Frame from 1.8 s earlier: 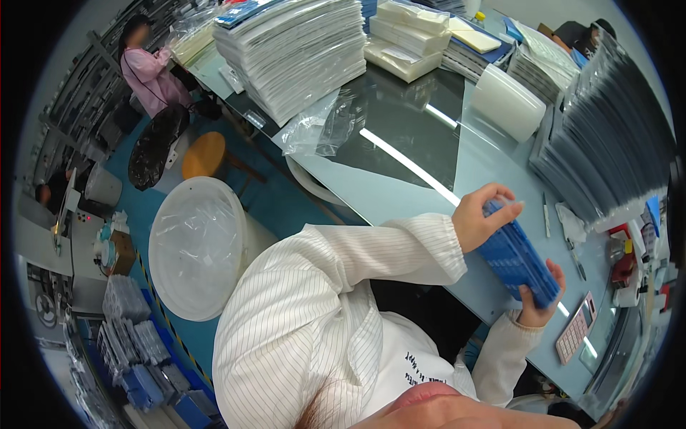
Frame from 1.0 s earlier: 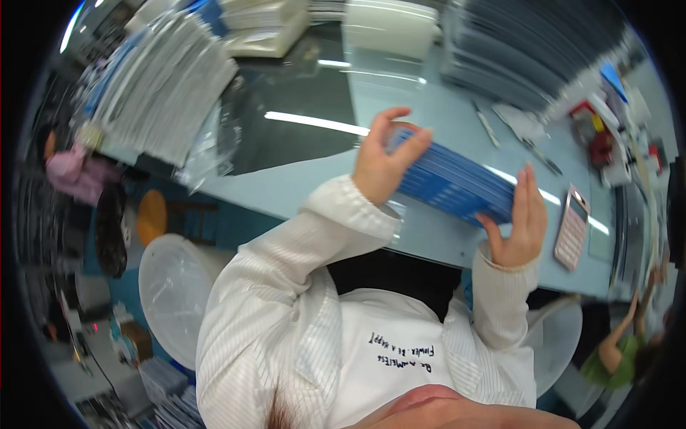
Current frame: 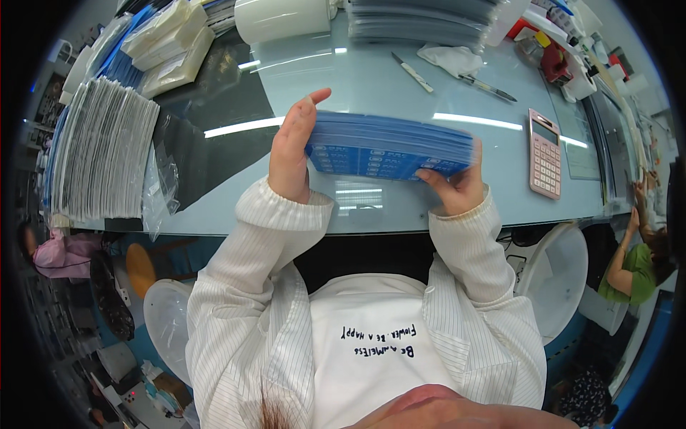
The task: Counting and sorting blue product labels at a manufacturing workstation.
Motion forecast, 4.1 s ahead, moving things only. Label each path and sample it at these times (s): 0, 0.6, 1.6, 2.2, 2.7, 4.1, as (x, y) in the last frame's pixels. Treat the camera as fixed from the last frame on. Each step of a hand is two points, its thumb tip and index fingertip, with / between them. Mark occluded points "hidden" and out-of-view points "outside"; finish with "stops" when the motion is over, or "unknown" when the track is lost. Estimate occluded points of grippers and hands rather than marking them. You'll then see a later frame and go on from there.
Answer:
stack of blue label sheets: (389, 147) (383, 149) (430, 160) (425, 173) stops
roll of clear plastic film: (283, 18) (283, 18) (283, 18) (283, 18) (269, 25) hidden
left hand: (311, 108)/(318, 90) (330, 167)/(333, 132) (285, 72)/(294, 63) (282, 63)/(292, 55) (292, 77)/(296, 71) (303, 290)/(302, 277)
right hand: (420, 173)/(447, 133) (432, 191)/(477, 90) (447, 150)/(447, 160) (341, 46)/(340, 16) (299, 39)/outside (294, 23)/outside

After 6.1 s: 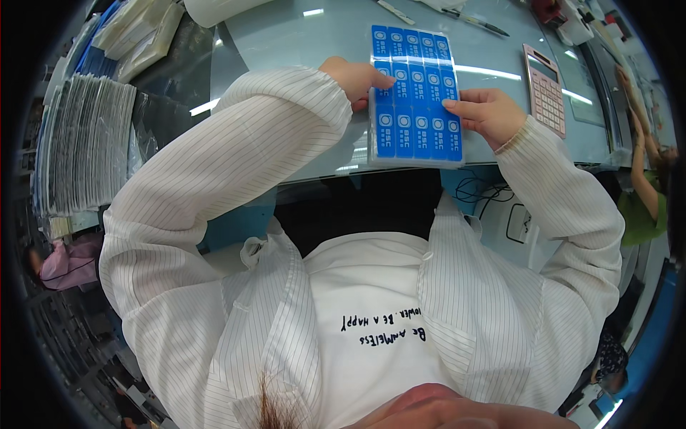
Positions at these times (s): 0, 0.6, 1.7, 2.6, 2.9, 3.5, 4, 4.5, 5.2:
stack of blue label sheets: (416, 94) (417, 93) (323, 96) (304, 103) (297, 105) (282, 101) (280, 102) (275, 105) (271, 113)
left hand: (386, 81)/(372, 85) (391, 89)/(367, 84) (293, 96)/(279, 89) (275, 101)/(263, 97) (273, 103)/(258, 99) (258, 102)/(247, 98) (256, 103)/(248, 97) (259, 140)/(231, 97) (261, 172)/(258, 138)
right hand: (442, 100)/(448, 99) (446, 98)/(447, 99) (354, 89)/(365, 85) (330, 90)/(349, 91) (324, 93)/(343, 92) (308, 88)/(328, 86) (303, 90)/(328, 84) (334, 178)/(345, 126) (345, 176)/(346, 146)

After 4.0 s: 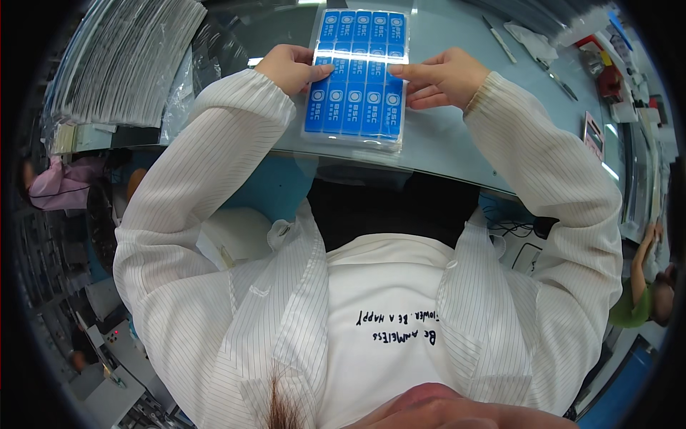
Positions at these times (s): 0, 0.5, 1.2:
left hand: (332, 66)/(320, 60) (329, 101)/(313, 49) (318, 135)/(332, 97)
right hand: (390, 69)/(407, 76) (396, 165)/(417, 119) (406, 167)/(416, 137)

